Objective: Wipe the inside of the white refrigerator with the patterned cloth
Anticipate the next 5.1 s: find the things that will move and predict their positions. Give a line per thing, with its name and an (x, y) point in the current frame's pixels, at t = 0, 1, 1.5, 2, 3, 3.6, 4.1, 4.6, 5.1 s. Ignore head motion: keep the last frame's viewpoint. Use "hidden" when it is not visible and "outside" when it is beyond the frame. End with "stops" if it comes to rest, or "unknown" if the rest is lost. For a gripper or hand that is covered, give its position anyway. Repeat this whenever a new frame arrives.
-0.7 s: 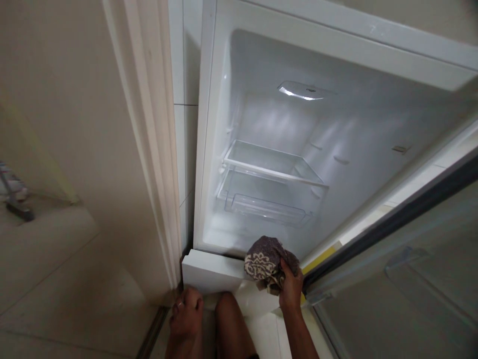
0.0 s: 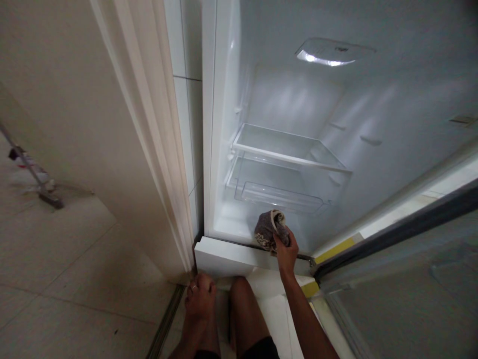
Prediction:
brown patterned cloth: (270, 230) hidden hidden hidden (276, 271) hidden (448, 351) (359, 311) outside

